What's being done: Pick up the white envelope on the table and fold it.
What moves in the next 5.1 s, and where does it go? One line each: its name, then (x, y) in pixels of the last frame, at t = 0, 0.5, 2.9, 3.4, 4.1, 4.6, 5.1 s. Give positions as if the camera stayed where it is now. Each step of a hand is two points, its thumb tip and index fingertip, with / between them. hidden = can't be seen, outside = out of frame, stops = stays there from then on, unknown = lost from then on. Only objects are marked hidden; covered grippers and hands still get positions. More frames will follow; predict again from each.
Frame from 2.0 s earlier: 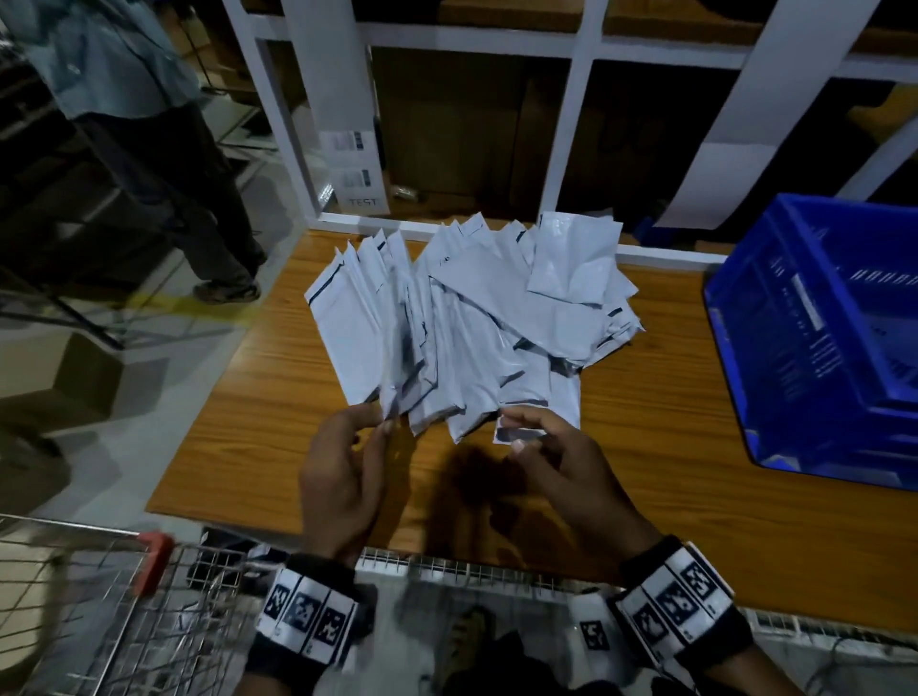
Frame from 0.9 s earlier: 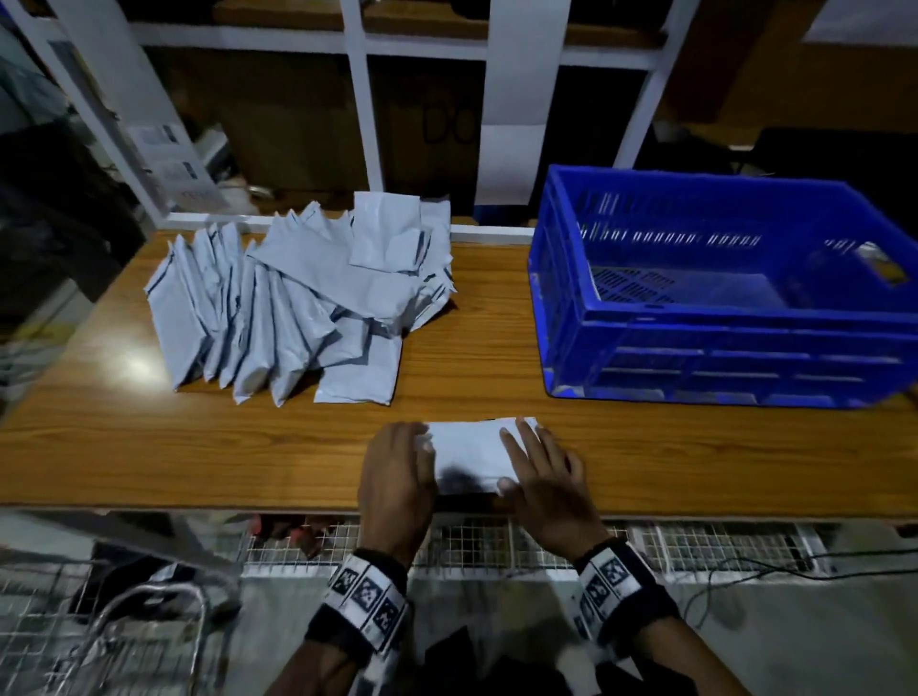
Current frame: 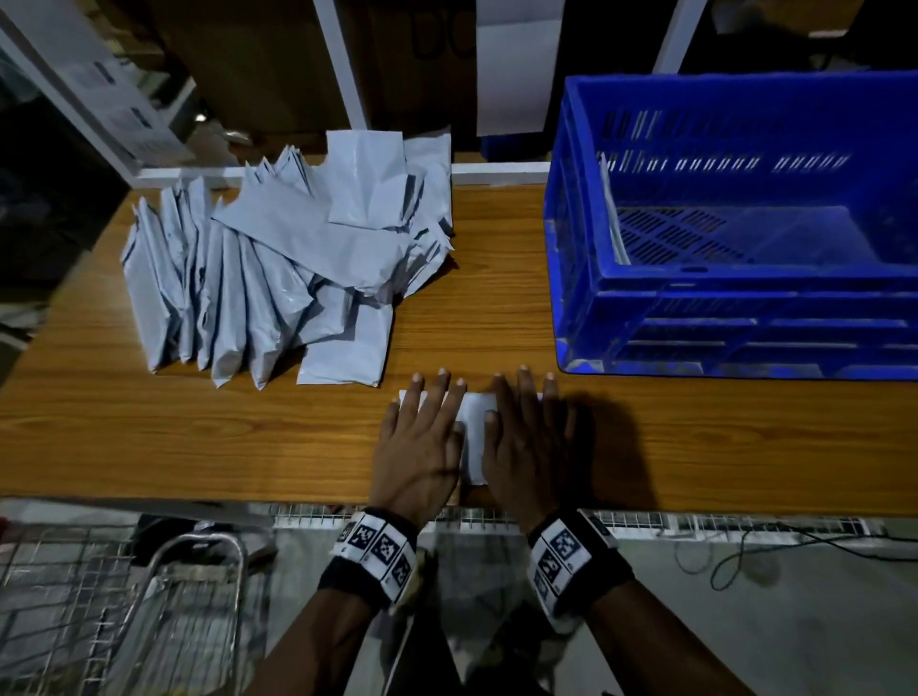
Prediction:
small white envelope: (473, 436) (472, 408) hidden (473, 421) (480, 447) (474, 442) (472, 442)
left hand: (454, 422)/(457, 381) (459, 396)/(457, 362) unknown
right hand: (495, 417)/(504, 379) (482, 389)/(504, 358) unknown

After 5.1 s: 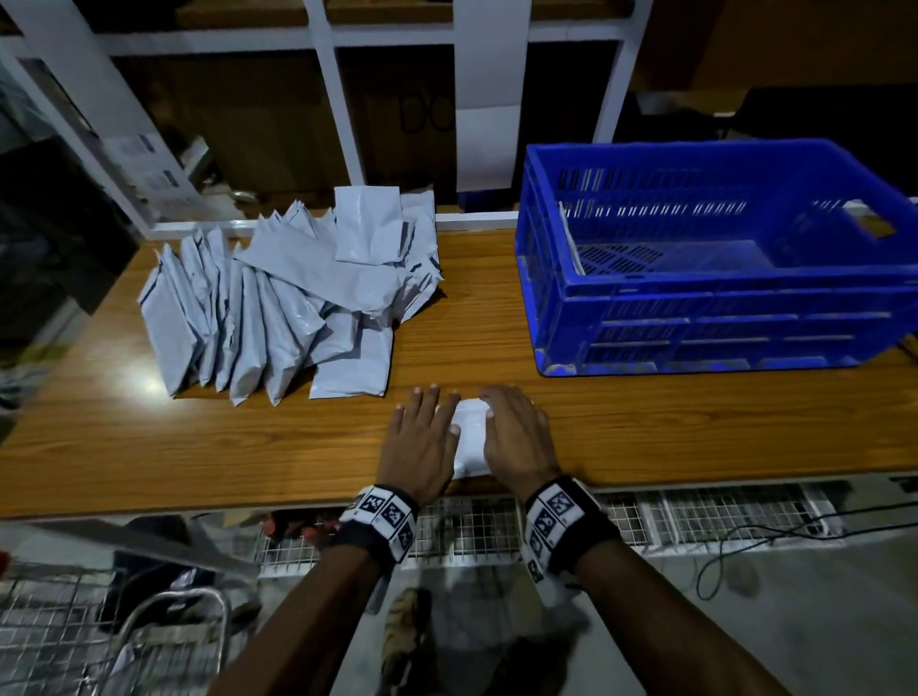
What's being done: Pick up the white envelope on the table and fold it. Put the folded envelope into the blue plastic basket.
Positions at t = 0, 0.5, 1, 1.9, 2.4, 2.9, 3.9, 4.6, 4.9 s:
small white envelope: (470, 438) (465, 440) (463, 433) (469, 463) (480, 432) (663, 439) (678, 144) (627, 193) (613, 222)
left hand: (453, 422)/(452, 397) (452, 438)/(453, 404) (456, 454)/(456, 412) (455, 433)/(447, 400) (464, 401)/(455, 402) (614, 355)/(626, 340) (570, 220)/(572, 212) (579, 191)/(568, 208) (568, 202)/(555, 181)
right hand: (496, 416)/(481, 398) (485, 438)/(485, 406) (477, 429)/(476, 398) (486, 459)/(509, 421) (541, 448)/(549, 437) (662, 428)/(684, 443) (697, 184)/(698, 142) (648, 196)/(641, 193) (639, 232)/(625, 223)

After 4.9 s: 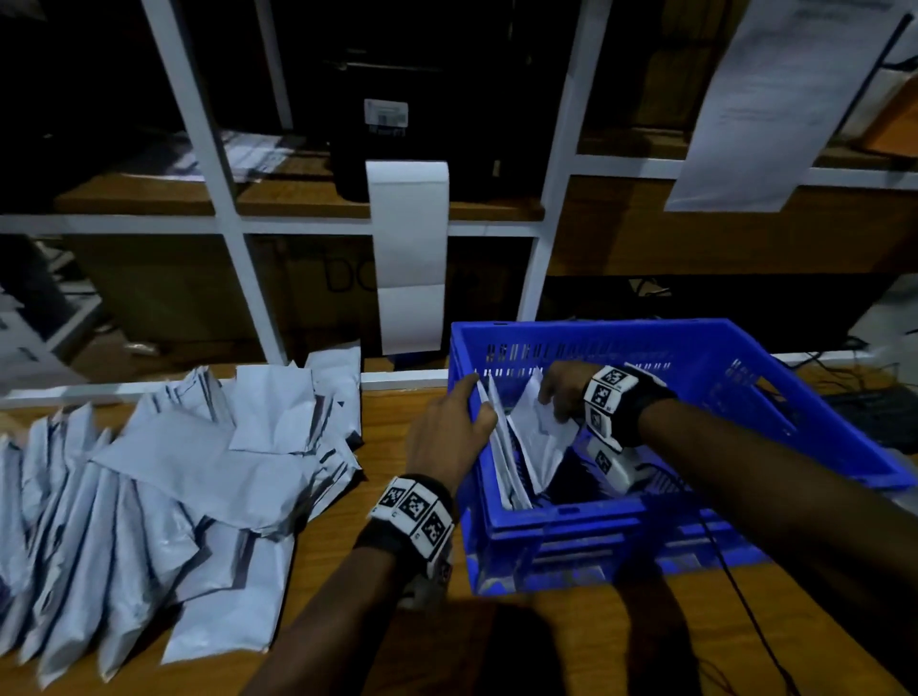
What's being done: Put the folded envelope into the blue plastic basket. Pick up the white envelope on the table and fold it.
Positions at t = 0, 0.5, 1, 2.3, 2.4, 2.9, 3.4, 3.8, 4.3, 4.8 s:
small white envelope: (539, 431) (511, 441) (513, 445) (506, 447) (506, 447) (506, 447) (506, 447) hidden hidden hidden
left hand: (491, 403)/(478, 371) (488, 400)/(475, 366) (488, 400)/(476, 367) (486, 398)/(474, 366) (498, 415)/(480, 376) (473, 575)/(477, 539) outside outside outside outside
right hand: (569, 418)/(554, 403) (519, 453)/(509, 404) (513, 410)/(520, 418) (607, 338)/(608, 346) (612, 356)/(613, 364) (631, 558)/(625, 519) outside outside/(178, 688) (10, 610)/(26, 570) outside/(11, 563)

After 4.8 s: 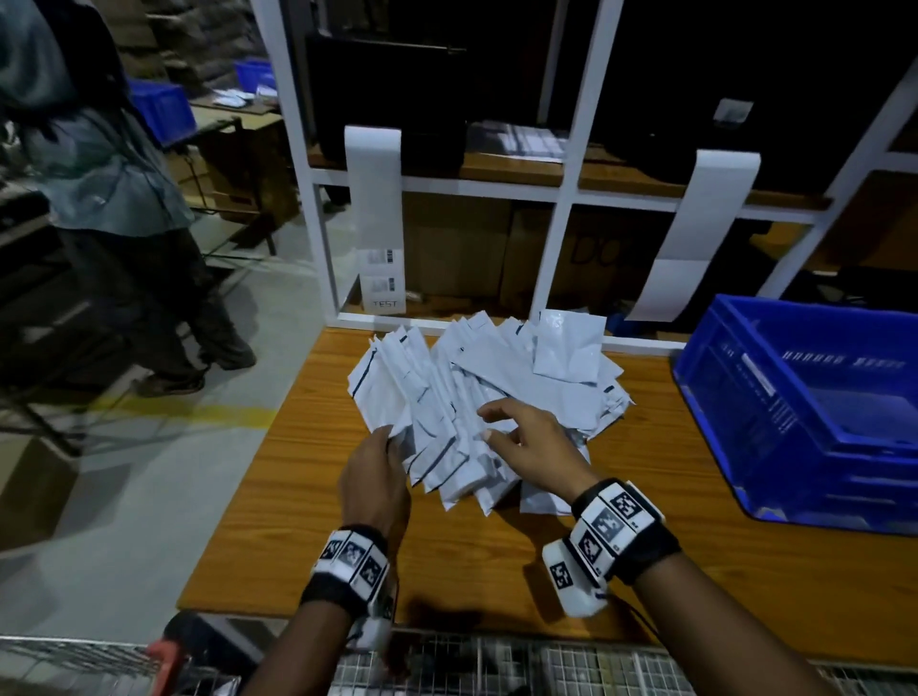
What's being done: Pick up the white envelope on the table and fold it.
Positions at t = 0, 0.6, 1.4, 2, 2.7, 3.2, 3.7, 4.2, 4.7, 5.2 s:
long white envelope: (377, 397) (571, 448) (694, 585) (693, 576) (681, 568) stops
left hand: (391, 441)/(397, 437) (498, 455)/(498, 473) (690, 617)/(645, 565) (694, 567)/(659, 541) (669, 553)/(651, 522) (668, 559)/(634, 525) (660, 566)/(629, 522) (648, 563)/(624, 524) (691, 571)/(666, 546) (692, 566)/(663, 527)
right hand: (486, 430)/(480, 409) (662, 464)/(656, 455) (757, 616)/(769, 609) (746, 547)/(743, 543) (689, 545)/(668, 516) (700, 552)/(688, 522) (678, 567)/(659, 529) (676, 563)/(662, 523) (711, 562)/(694, 525) (714, 561)/(701, 523)

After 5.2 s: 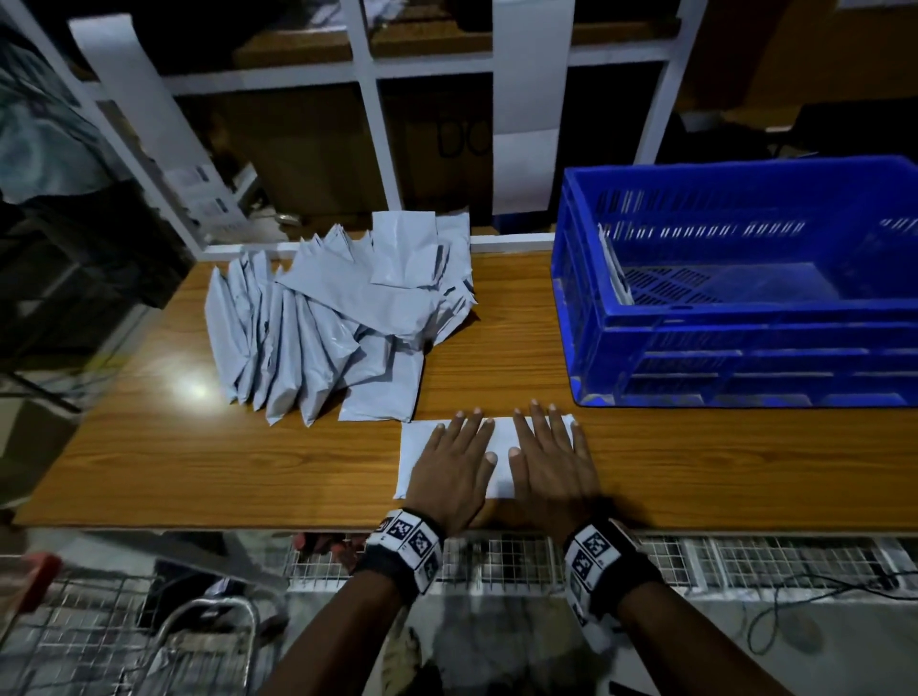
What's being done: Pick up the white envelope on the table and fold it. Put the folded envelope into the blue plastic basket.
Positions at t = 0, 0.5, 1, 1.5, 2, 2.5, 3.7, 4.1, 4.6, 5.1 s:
long white envelope: (492, 458) (495, 455) (491, 455) (491, 455) (486, 454) (495, 455) (481, 484) (489, 500) (614, 515) (756, 366)
left hand: (488, 455)/(485, 421) (449, 454)/(446, 420) (422, 458)/(424, 421) (418, 457)/(421, 419) (421, 457)/(424, 419) (421, 459)/(424, 419) (447, 448)/(441, 429) (429, 440)/(448, 446) (569, 414)/(576, 426) (644, 318)/(619, 235)
right hand: (519, 448)/(522, 414) (503, 440)/(506, 408) (464, 440)/(474, 415) (469, 443)/(471, 410) (518, 448)/(527, 420) (484, 451)/(490, 418) (498, 466)/(510, 411) (510, 493)/(525, 466) (621, 499)/(638, 500) (778, 375)/(806, 340)

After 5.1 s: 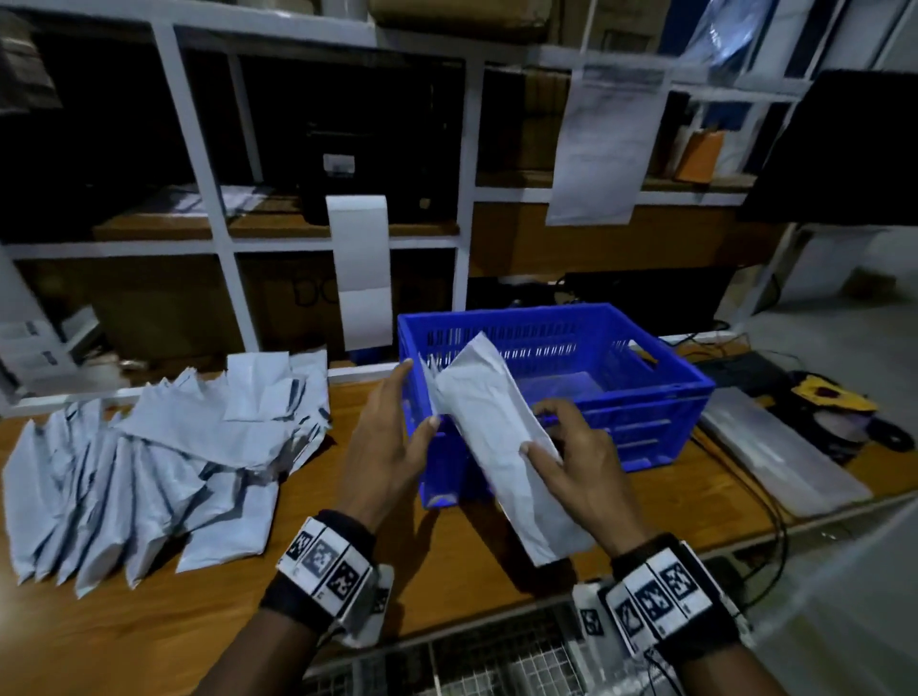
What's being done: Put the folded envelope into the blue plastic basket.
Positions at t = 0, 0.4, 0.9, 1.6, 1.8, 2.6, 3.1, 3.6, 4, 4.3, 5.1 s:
long white envelope: (509, 445) (510, 317) (497, 343) (468, 387) (461, 389) (457, 397) (459, 406) (464, 400) (453, 399) (457, 400) (419, 360)
left hand: (437, 421)/(412, 365) (435, 357)/(423, 333) (431, 365)/(433, 343) (430, 363)/(429, 337) (430, 363)/(431, 339) (430, 364)/(434, 343) (429, 364)/(434, 344) (428, 365)/(435, 348) (429, 366)/(437, 354) (429, 367)/(436, 355) (383, 390)/(378, 356)
right hand: (522, 449)/(531, 423) (523, 319)/(518, 299) (511, 326)/(491, 325) (488, 386)/(465, 381) (484, 391)/(457, 385) (479, 389)/(461, 381) (471, 397)/(463, 395) (476, 388)/(459, 380) (476, 379)/(454, 378) (466, 381)/(459, 370) (434, 343)/(423, 324)

